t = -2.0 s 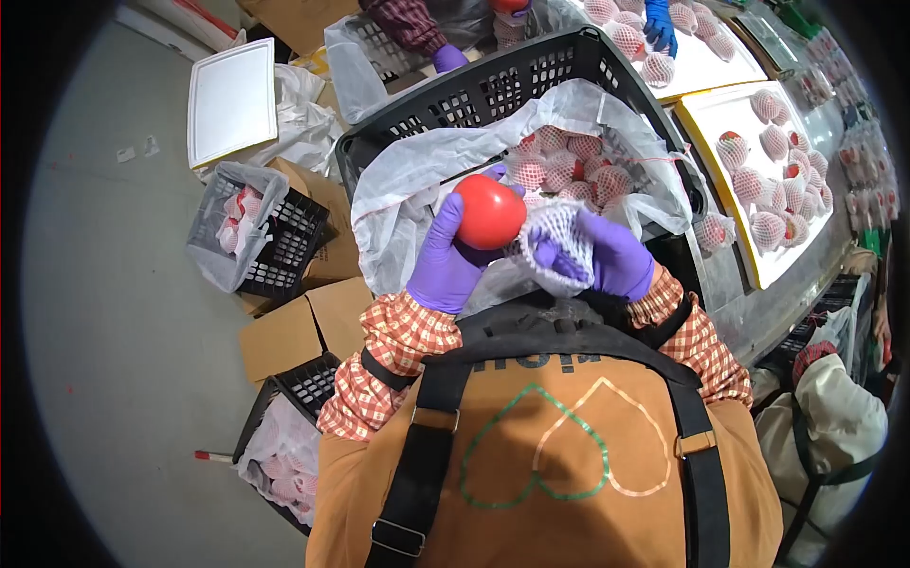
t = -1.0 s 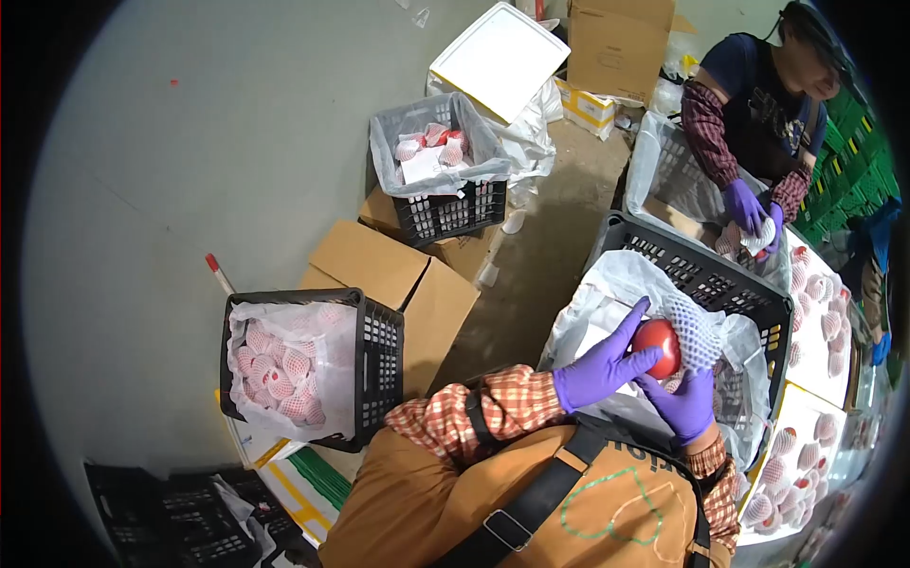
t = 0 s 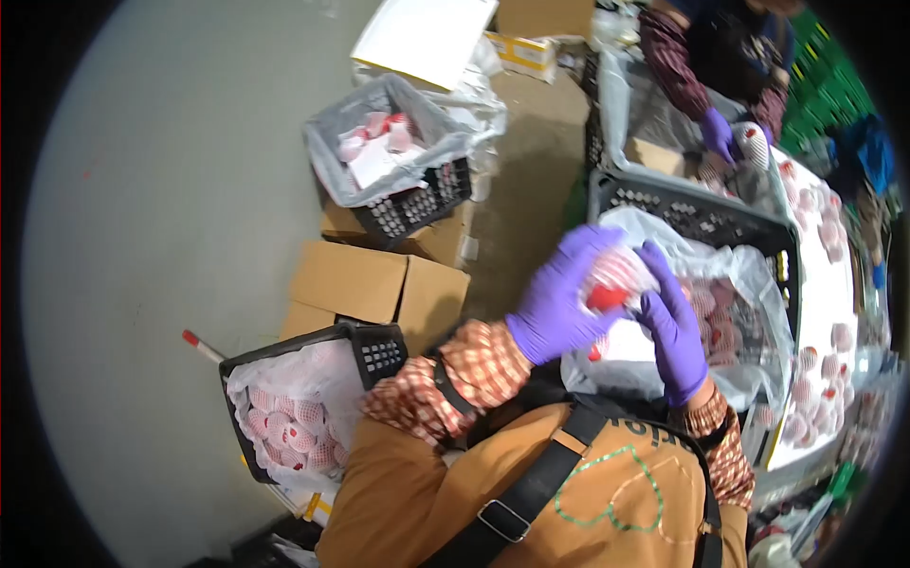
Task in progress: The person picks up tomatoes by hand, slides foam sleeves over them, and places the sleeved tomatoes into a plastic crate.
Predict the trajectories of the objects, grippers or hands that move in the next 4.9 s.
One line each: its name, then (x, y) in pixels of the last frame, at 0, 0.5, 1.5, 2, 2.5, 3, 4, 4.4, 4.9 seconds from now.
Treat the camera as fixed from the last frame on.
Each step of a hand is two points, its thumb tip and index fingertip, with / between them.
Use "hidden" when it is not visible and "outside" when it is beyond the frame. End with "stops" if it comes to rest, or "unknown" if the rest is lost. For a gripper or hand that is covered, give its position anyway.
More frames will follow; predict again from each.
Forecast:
red tomato: (594, 345) (594, 345) (724, 334) (744, 341) (715, 307) (735, 328) (767, 373) (774, 376) (810, 383)
white foam net sleeve: (597, 339) (597, 339) (725, 325) (746, 318) (753, 365) (774, 351) (743, 372) (760, 364) (814, 359)
left hand: (619, 303)/(613, 233) (450, 84)/(438, 65) (709, 357)/(719, 294) (727, 362)/(741, 290) (687, 268)/(713, 284) (727, 346)/(722, 290) (736, 360)/(737, 349) (762, 343)/(763, 319) (797, 348)/(827, 298)
right hand: (642, 299)/(646, 252) (725, 354)/(728, 330) (752, 366)/(768, 331) (750, 339)/(740, 318) (768, 378)/(758, 353) (769, 367)/(775, 337) (779, 376)/(760, 342) (783, 377)/(769, 345) (797, 404)/(804, 341)

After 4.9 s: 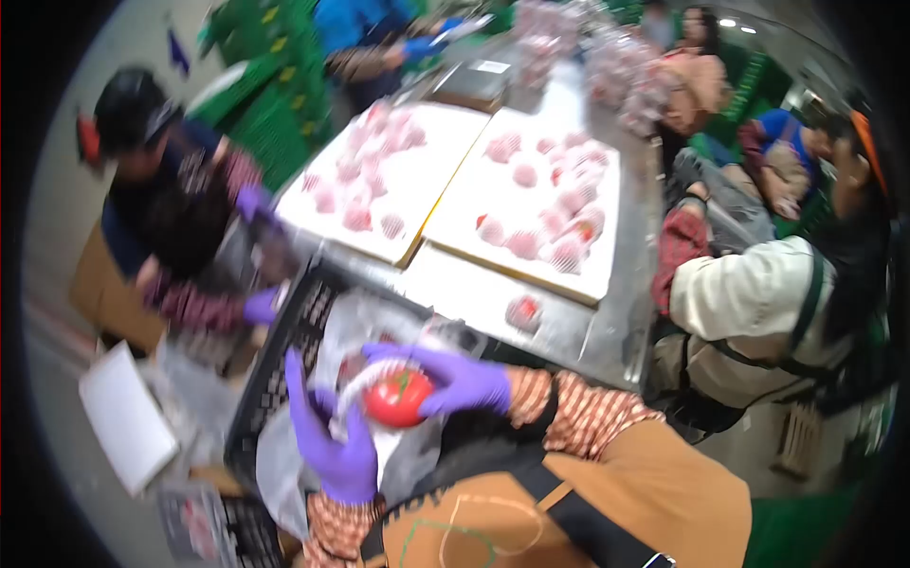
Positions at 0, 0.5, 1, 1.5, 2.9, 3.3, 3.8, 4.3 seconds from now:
red tomato: (398, 396) (418, 349) (449, 208) (418, 186) hidden hidden hidden hidden
white foam net sleeve: (368, 382) (414, 347) (446, 206) (417, 184) hidden hidden hidden hidden
red tomato: hidden hidden (400, 402) (386, 412) (350, 438) (333, 461) (335, 465) (344, 481)
white foam net sleeve: hidden hidden (400, 402) (386, 410) (342, 434) (325, 435) (380, 442) (378, 457)
left hand: (350, 404)/(290, 357) (449, 387)/(380, 314) (384, 382)/(383, 369) (403, 420)/(370, 394) (379, 446)/(308, 420) (342, 480)/(313, 428) (285, 475)/(330, 442) (292, 474)/(334, 443)
right hand: (421, 419)/(372, 354) (422, 369)/(416, 307) (453, 196)/(441, 196) (418, 177)/(423, 173) (354, 419)/(351, 409) (360, 428)/(350, 417) (410, 423)/(378, 412) (402, 429)/(367, 425)

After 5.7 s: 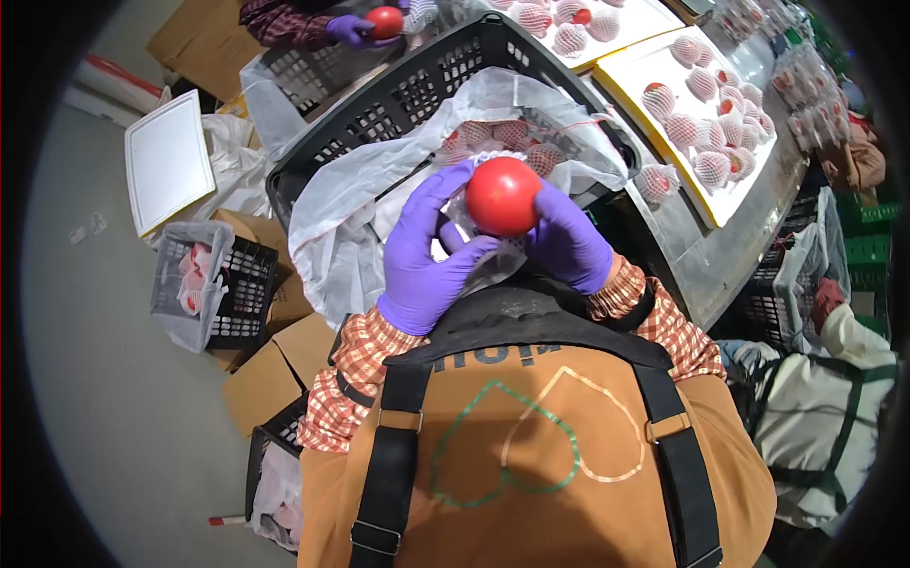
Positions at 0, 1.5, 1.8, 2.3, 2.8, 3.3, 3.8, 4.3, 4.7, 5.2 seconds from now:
red tomato: (503, 196) (552, 254) (549, 216) (626, 61) hidden hidden hidden hidden hidden hidden
white foam net sleeve: (475, 216) (508, 217) (513, 182) (620, 58) hidden hidden hidden hidden hidden hidden
red tomato: hidden hidden hidden hidden (506, 215) (506, 215) (476, 165) (411, 203) (396, 211) (412, 202)
white foam net sleeve: hidden hidden hidden hidden (506, 215) (506, 215) (472, 156) (402, 192) (464, 209) (512, 169)
left hand: (491, 243)/(467, 177) (504, 204)/(531, 189) (486, 194)/(471, 145) (546, 186)/(562, 141) (472, 210)/(461, 195) (510, 217)/(494, 208) (485, 185)/(468, 140) (444, 228)/(383, 161) (360, 203)/(403, 166) (350, 179)/(432, 174)
right hand: (541, 194)/(493, 169) (591, 283)/(525, 203) (567, 246)/(534, 170) (641, 61)/(624, 42) (607, 30)/(607, 34) (651, 71)/(633, 64) (561, 124)/(547, 90) (429, 189)/(416, 168) (488, 198)/(469, 178) (555, 157)/(521, 137)

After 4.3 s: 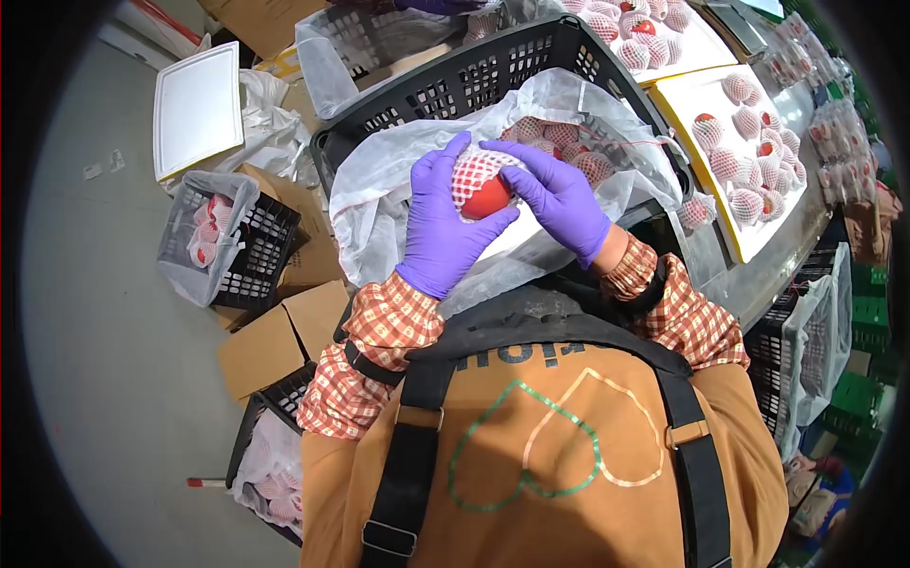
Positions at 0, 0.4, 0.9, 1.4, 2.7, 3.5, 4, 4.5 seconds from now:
red tomato: (483, 186) (474, 191) (483, 186) (492, 189) (424, 227) (190, 261) (183, 267) hidden
white foam net sleeve: (476, 173) (530, 202) (584, 172) (545, 170) (394, 237) (190, 260) (183, 268) hidden
left hand: (508, 218)/(459, 137) (444, 174)/(481, 146) (425, 149)/(504, 161) (526, 223)/(480, 144) (378, 245)/(353, 205) (194, 255)/(173, 271) (224, 286)/(209, 281) (217, 302)/(210, 305)
right hand: (505, 175)/(491, 151) (556, 196)/(538, 172) (626, 170)/(595, 143) (562, 208)/(553, 150) (439, 249)/(424, 176) (487, 229)/(481, 197) (472, 253)/(463, 233) (481, 252)/(467, 240)

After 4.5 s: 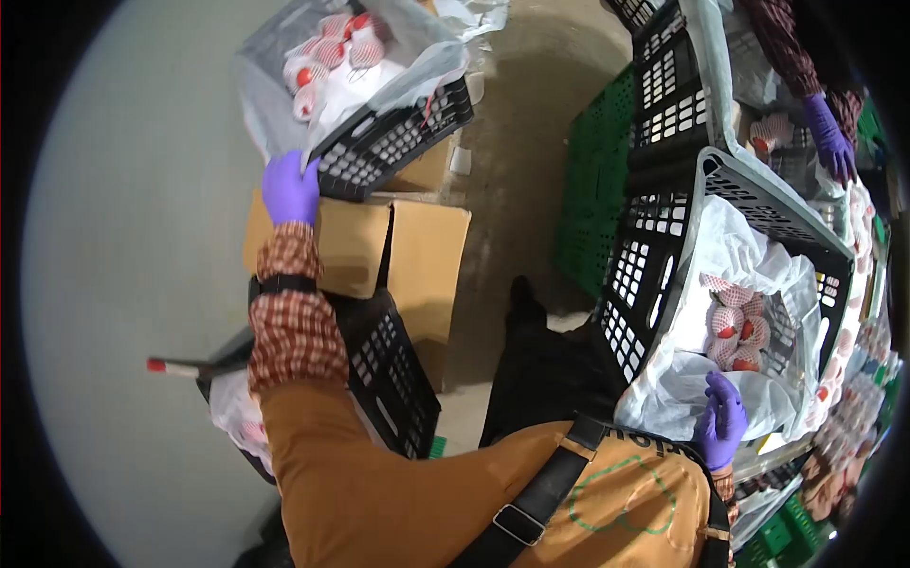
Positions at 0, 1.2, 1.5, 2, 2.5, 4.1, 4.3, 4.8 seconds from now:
black plastic crate with liner and sleeved tomatoes: (355, 94) (361, 74) (348, 68) (362, 73) (361, 88) (342, 95) (347, 94) (338, 100)
left hand: (315, 159)/(300, 156) (307, 139)/(292, 142) (305, 142)/(295, 146) (268, 108)/(251, 122) (269, 104)/(253, 96) (293, 113)/(295, 111) (308, 128)/(312, 126) (309, 146)/(314, 146)
right hand: (715, 400)/(713, 381) (515, 109)/(504, 75) (476, 27)/(484, 20) (431, 23)/(435, 18) (433, 33)/(424, 13) (422, 11)/(421, 8) (408, 13)/outside (422, 26)/(432, 8)

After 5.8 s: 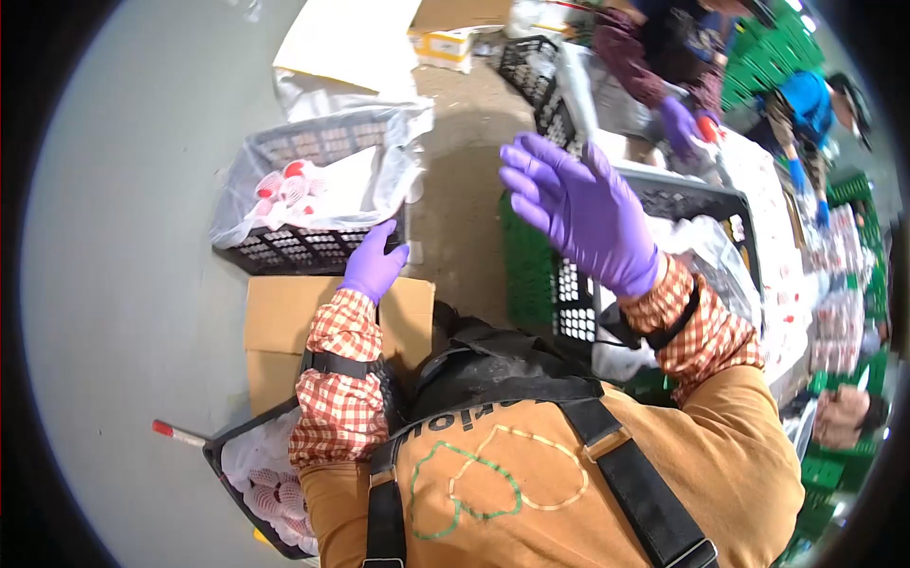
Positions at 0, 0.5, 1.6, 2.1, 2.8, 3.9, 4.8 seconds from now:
red tomato: hidden (647, 270) (647, 270) (647, 270) (647, 270) (665, 267) (763, 305)
white foam net sleeve: hidden (647, 270) (647, 270) (647, 270) (647, 270) (666, 266) (761, 294)
black plastic crate with liner and sleeved tomatoes: (321, 192) (338, 201) stops
translucent white plastic liner bag: (682, 291) (682, 291) (682, 291) (672, 309) (697, 305) stops
left hand: (404, 248)/(390, 223) (573, 274)/(576, 248) (734, 383)/(743, 349) (627, 392)/(635, 379) (757, 285)/(750, 279) (670, 284)/(667, 269) (770, 327)/(772, 281)
right hand: (594, 141)/(523, 141) (732, 358)/(701, 342) (755, 343)/(762, 314) (761, 338)/(774, 317) (777, 325)/(779, 301) (761, 349)/(761, 334) (776, 297)/(770, 282)

